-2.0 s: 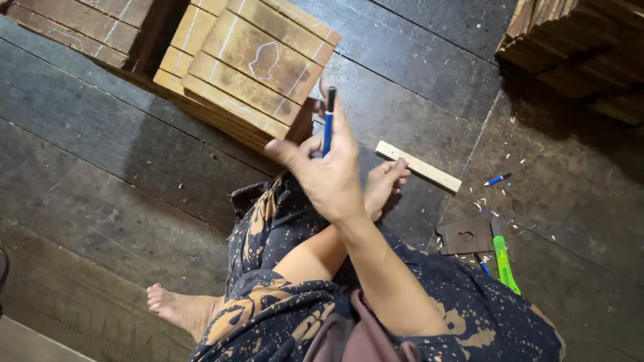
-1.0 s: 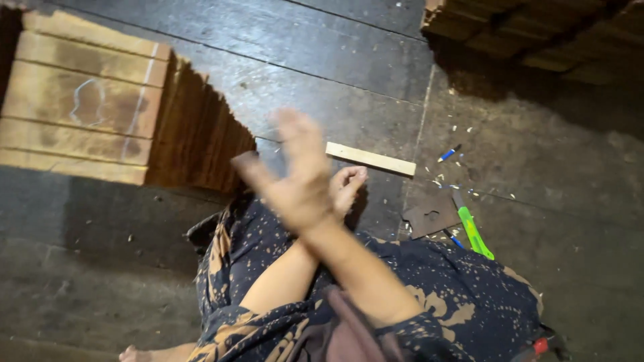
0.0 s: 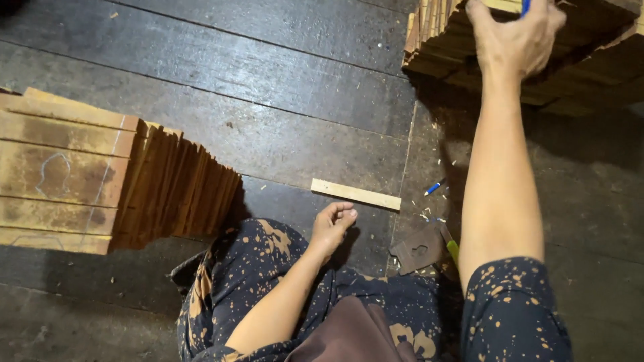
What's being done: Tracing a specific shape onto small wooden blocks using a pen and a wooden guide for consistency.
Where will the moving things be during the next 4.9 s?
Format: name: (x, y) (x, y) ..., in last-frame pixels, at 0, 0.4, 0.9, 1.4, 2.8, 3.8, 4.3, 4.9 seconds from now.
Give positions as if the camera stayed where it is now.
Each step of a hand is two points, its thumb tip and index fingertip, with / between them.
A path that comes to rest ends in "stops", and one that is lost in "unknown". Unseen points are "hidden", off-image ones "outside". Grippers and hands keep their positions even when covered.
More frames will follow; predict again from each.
long blue pencil: (525, 7) (476, 178) (405, 268) (372, 253) (436, 255) (414, 249) (421, 255) (420, 266)
grooved pale yellow wooden block: hidden (512, 89) (378, 228) (359, 232) (363, 231) (377, 221) (374, 228) (371, 232)
dark brown cut-out template: (419, 249) (419, 249) (419, 249) (419, 249) (423, 247) (432, 256) stops
left hand: (355, 213)/(354, 207) (352, 211)/(351, 205) (352, 211)/(364, 205) (342, 225)/(342, 216) (338, 263)/(351, 214) (363, 229)/(363, 221) (350, 210)/(351, 216) (342, 207)/(344, 209)
right hand: (476, 2)/outside (557, 147)/(482, 135) (379, 260)/(393, 244) (354, 261)/(374, 249) (402, 256)/(434, 253) (395, 244)/(408, 225) (394, 245)/(404, 235) (406, 247)/(401, 240)

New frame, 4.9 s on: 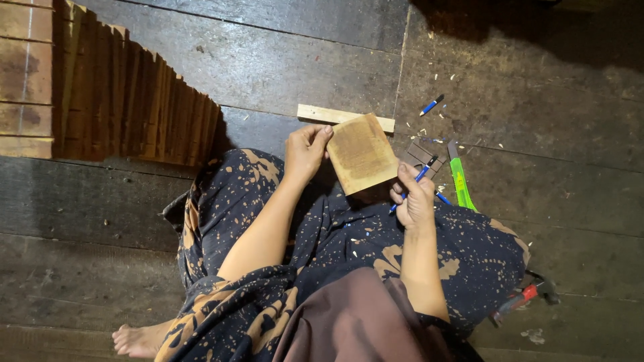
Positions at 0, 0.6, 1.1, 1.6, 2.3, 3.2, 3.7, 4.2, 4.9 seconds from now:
long blue pencil: (414, 184) (417, 177) (392, 180) (387, 177) (425, 171) (398, 177) (377, 176) (375, 175) (422, 179)
dark brown cut-out template: (423, 161) (423, 161) (423, 161) (423, 161) (424, 169) (353, 157) stops
left hand: (330, 127)/(332, 131) (350, 153)/(348, 161) (334, 193)/(345, 165) (333, 185)/(340, 154) (338, 184)/(337, 147) (330, 165)/(331, 142) (334, 170)/(333, 142) (325, 178)/(331, 136) (350, 184)/(348, 145)
right hand: (399, 165)/(394, 160) (404, 160)/(398, 159) (369, 177)/(379, 169) (373, 176)/(380, 171) (400, 180)/(431, 165) (378, 180)/(385, 166) (356, 186)/(374, 163) (354, 187)/(373, 161) (441, 170)/(420, 158)

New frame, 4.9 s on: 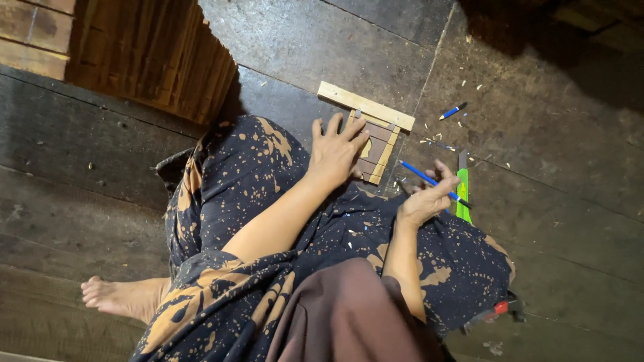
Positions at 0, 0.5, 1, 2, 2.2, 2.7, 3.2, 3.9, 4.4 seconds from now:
long blue pencil: (435, 183) (407, 155) (385, 208) (378, 217) (383, 209) hidden hidden hidden hidden
left hand: (360, 175)/(366, 134) (360, 176)/(365, 135) (359, 176)/(365, 134) (357, 175)/(364, 134) (360, 166)/(365, 136) (371, 100)/(378, 85) (363, 118)/(389, 63) (369, 134)/(395, 58) (365, 115)/(391, 61)
right hand: (457, 178)/(436, 162) (402, 145)/(406, 138) (377, 196)/(377, 194) (365, 207)/(366, 204) (376, 197)/(374, 191) (347, 158)/(345, 157) (341, 146)/(352, 130) (334, 194)/(333, 202) (332, 142)/(351, 122)

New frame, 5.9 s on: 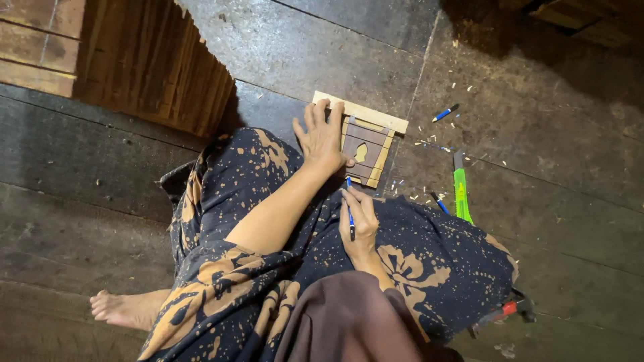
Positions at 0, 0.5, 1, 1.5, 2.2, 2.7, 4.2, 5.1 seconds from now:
long blue pencil: (350, 208) (358, 212) (355, 209) (350, 214) (383, 215) (374, 173) (383, 161) (366, 151)
left hand: (353, 165)/(342, 107) (354, 164)/(345, 110) (355, 165)/(342, 110) (354, 163)/(343, 111) (354, 165)/(345, 112) (353, 163)/(354, 124) stops
right hand: (345, 199)/(343, 191) (356, 201)/(354, 196) (349, 196)/(346, 191) (342, 202)/(339, 198) (372, 202)/(368, 201) (369, 163)/(367, 159) (367, 165)/(367, 158) (361, 168)/(359, 160)

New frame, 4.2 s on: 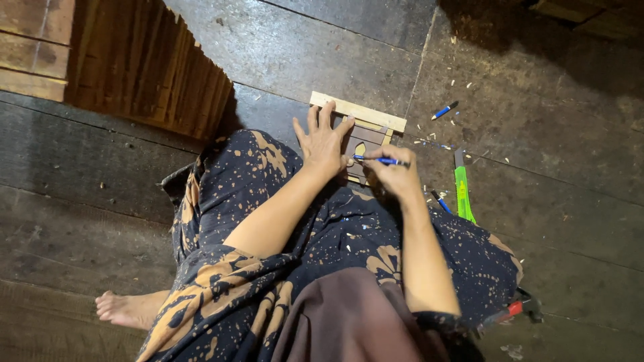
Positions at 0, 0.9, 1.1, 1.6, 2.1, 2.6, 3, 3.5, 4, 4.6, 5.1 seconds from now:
long blue pencil: (381, 160) (364, 150) (364, 151) (366, 152) (364, 157) (364, 158) (364, 159) (371, 145) (378, 132) (367, 137) (386, 132)
right hand: (365, 164)/(365, 158) (358, 168)/(356, 160) (353, 163)/(352, 158) (349, 155)/(352, 161) (349, 159)/(349, 171) (350, 164)/(350, 170) (353, 168)/(350, 170) (356, 147)/(365, 142) (364, 141)/(363, 143) (363, 146)/(366, 144) (372, 125)/(374, 118)

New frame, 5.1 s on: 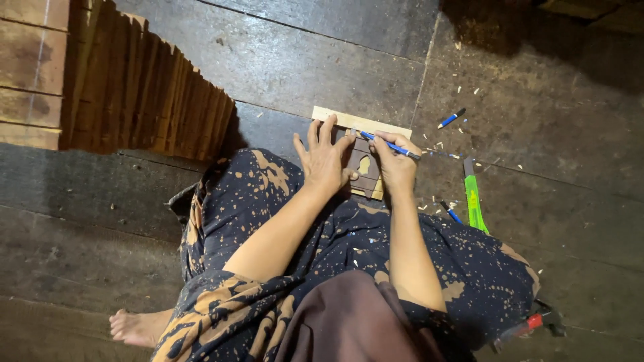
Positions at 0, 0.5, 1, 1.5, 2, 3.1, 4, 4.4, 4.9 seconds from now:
long blue pencil: (389, 145) (386, 135) (384, 129) (386, 194) (429, 210) (423, 202) (414, 200) (500, 48) outside
grooved pale yellow wooden block: (364, 164) (364, 164) (364, 164) (364, 164) (370, 162) outside outside stops
dark brown cut-out template: (364, 165) (364, 165) (364, 165) (366, 163) (439, 182) (431, 185) stops
left hand: (353, 176)/(351, 140) (352, 174)/(352, 140) (353, 173)/(352, 139) (348, 157)/(349, 131) (391, 187)/(372, 143) (64, 136)/(16, 41) outside (369, 176)/(374, 164) (356, 146)/(356, 136)
right hand: (375, 139)/(377, 131) (370, 132)/(371, 125) (386, 133)/(381, 134) (355, 194)/(366, 169) (410, 202)/(426, 199) (409, 195)/(427, 193) (406, 196)/(425, 189) (471, 45)/(517, 29) outside

